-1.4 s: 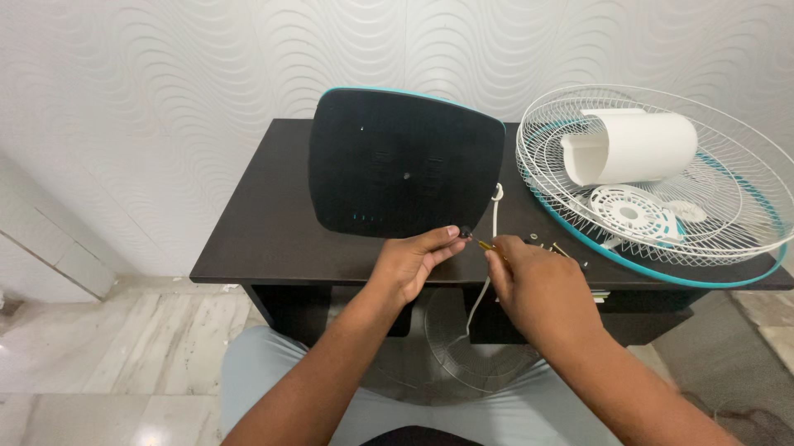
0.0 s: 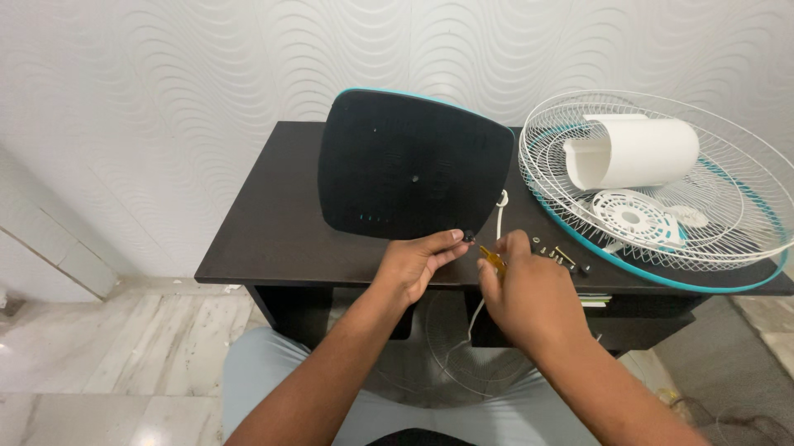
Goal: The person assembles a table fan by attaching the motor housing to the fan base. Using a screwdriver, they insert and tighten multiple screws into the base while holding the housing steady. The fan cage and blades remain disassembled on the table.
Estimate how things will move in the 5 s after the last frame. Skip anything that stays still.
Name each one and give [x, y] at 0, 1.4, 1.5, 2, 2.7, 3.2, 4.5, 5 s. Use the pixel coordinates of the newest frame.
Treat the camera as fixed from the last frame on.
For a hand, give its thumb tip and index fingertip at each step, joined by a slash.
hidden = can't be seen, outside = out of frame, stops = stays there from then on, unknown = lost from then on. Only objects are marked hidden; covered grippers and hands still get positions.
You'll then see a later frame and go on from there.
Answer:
black and teal fan base with motor: [416, 167] [423, 165] [424, 164] [428, 165] [420, 167] [410, 173] [438, 196] [435, 195]
yellow-handled screwdriver: [494, 259] [486, 252] [487, 252] [490, 252] [480, 264] [490, 237] [508, 232] [577, 281]
small black rubber foot: [469, 235] [470, 235] [469, 237] [471, 238] [469, 236] hidden hidden [500, 238]
left hand: [455, 232]/[458, 234] [457, 231]/[458, 237] [457, 232]/[459, 238] [458, 233]/[458, 240] [455, 234]/[457, 238] [446, 235]/[456, 238] [378, 248]/[368, 226] [377, 243]/[372, 230]
right hand: [484, 263]/[505, 249] [490, 256]/[487, 251] [491, 254]/[485, 253] [497, 256]/[482, 262] [486, 271]/[476, 277] [468, 231]/[488, 215] [483, 233]/[499, 231] [559, 259]/[564, 250]

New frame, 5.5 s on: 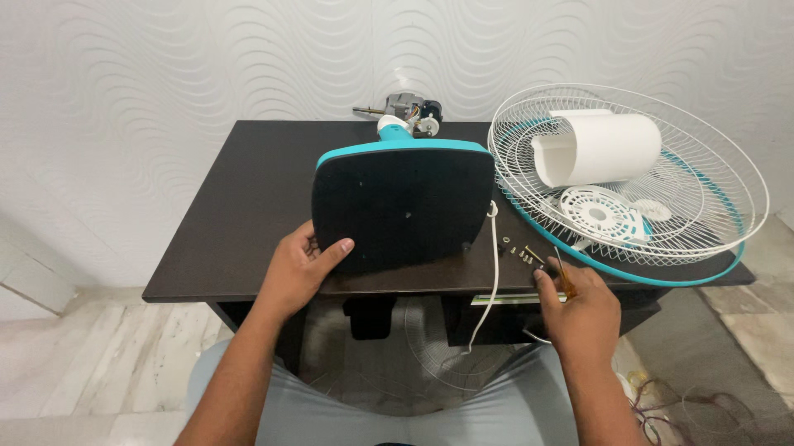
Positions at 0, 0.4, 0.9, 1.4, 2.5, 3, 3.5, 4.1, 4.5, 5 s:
yellow-handled screwdriver: [566, 280] [515, 249] [501, 239] [497, 244] [433, 258] [429, 261] [427, 268] stops
small black rubber foot: [502, 249] hidden hidden hidden [389, 265] [393, 266] [391, 269] stops
left hand: [349, 244]/[346, 234] [349, 244]/[345, 232] [348, 243]/[345, 231] [348, 245]/[346, 229] [380, 275]/[385, 263] [382, 266]/[389, 260] stops
right hand: [539, 275]/[551, 260] [500, 255]/[508, 243] [498, 249]/[504, 240] [495, 255]/[498, 244] [401, 267]/[402, 261] [396, 267]/[394, 255] [394, 272]/[393, 260] stops

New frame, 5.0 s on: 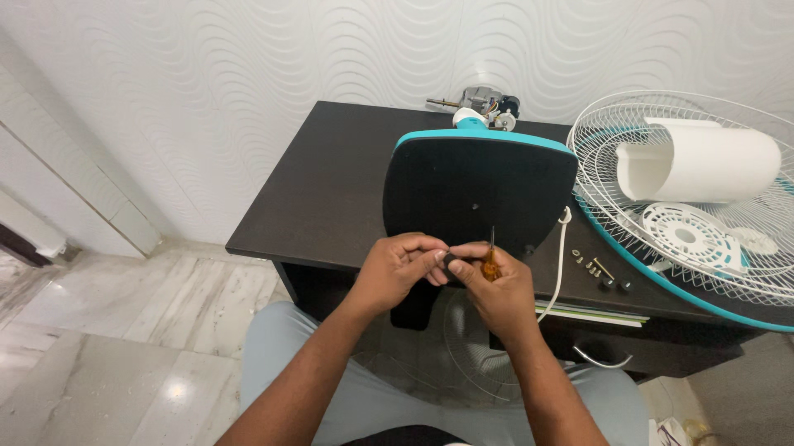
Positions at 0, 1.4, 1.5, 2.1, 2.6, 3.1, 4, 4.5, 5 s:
left hand: [441, 251]/[449, 252] [438, 252]/[446, 255] [438, 252]/[447, 255] [442, 262]/[450, 256] [442, 259]/[444, 257] [441, 261]/[443, 266] [446, 260]/[456, 253] [445, 267]/[447, 266] [443, 276]/[439, 273]

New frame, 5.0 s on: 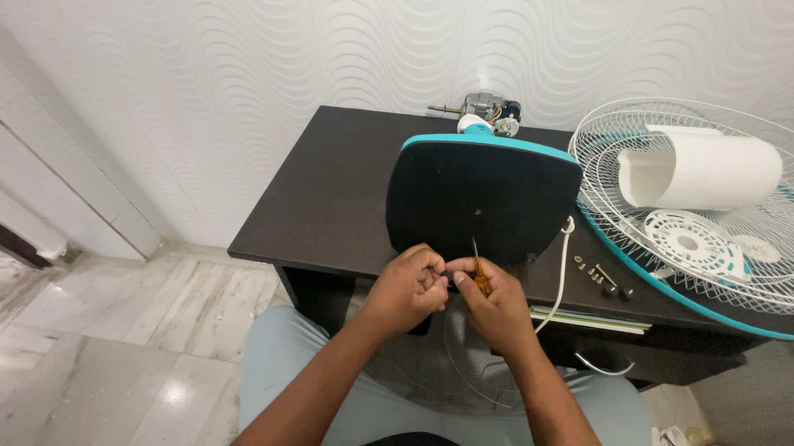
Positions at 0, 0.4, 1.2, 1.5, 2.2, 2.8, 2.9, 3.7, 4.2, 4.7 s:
black and teal fan base with motor: [481, 199] [481, 199] [481, 199] [481, 199] [509, 207] stops
yellow-handled screwdriver: [480, 276] [480, 282] [477, 280] [470, 276] [454, 275] [455, 278] [455, 278] [466, 266] [468, 271] [450, 295]
small black rubber foot: [531, 258] [531, 258] [531, 258] [531, 258] [553, 259] [553, 258] [553, 259] stops
small black rubber foot: [449, 275] [448, 276] [444, 274] [447, 273] [429, 266] [431, 264] [432, 265] hidden hidden [431, 257]
left hand: [444, 283]/[440, 281] [446, 282]/[436, 282] [427, 268]/[434, 270] [387, 229]/[377, 185] [432, 224]/[431, 237] [432, 229]/[428, 247] [433, 231]/[432, 245] [434, 250]/[437, 238] [433, 255]/[441, 231] [435, 250]/[441, 231]
right hand: [457, 274]/[448, 271] [448, 286]/[444, 273] [449, 282]/[447, 281] [445, 280]/[444, 275] [431, 270]/[432, 261] [432, 271]/[432, 259] [432, 271]/[432, 260] [435, 260]/[442, 271] [478, 282]/[455, 269] [443, 300]/[449, 281]

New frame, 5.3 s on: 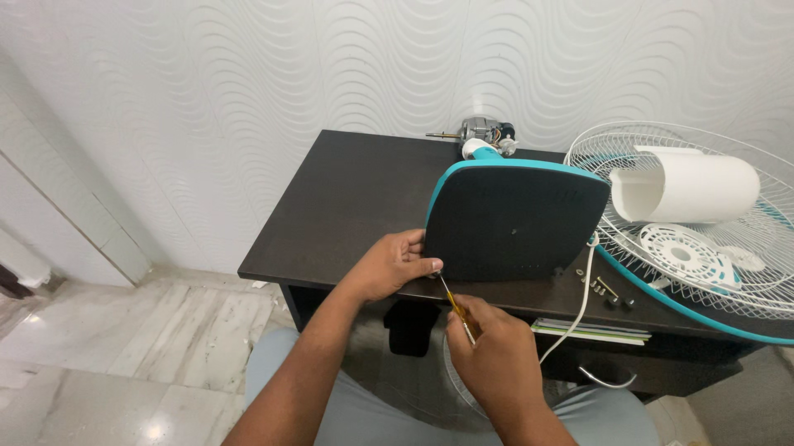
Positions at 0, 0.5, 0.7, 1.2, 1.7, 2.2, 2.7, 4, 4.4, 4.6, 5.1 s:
left hand: [441, 264]/[446, 247] [440, 265]/[443, 246] [440, 264]/[446, 244] [441, 265]/[446, 245] [440, 265]/[445, 247] [436, 269]/[444, 248] [429, 275]/[446, 244] stops
right hand: [452, 317]/[456, 299] [451, 314]/[455, 299] [454, 314]/[457, 296] [455, 313]/[456, 295] [451, 308]/[457, 295] [457, 309]/[463, 300] [457, 320]/[466, 304] [465, 309]/[475, 304] [464, 319]/[473, 312] [456, 313]/[470, 313] [461, 316]/[477, 309]

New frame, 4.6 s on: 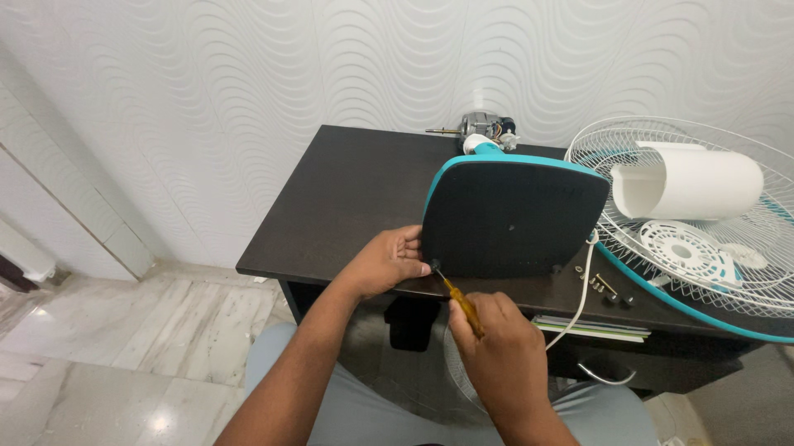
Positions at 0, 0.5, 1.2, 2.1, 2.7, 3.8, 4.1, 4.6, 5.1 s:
yellow-handled screwdriver: [463, 302] [462, 303] [463, 300] [461, 298] [456, 288] [458, 298] [451, 291] [454, 298] [450, 287]
right hand: [454, 308]/[468, 308] [458, 311]/[475, 305] [464, 307]/[474, 303] [459, 308]/[469, 299] [459, 293]/[467, 284] [454, 308]/[468, 291] [450, 311]/[465, 307] [447, 305]/[465, 298] [456, 296]/[467, 318]

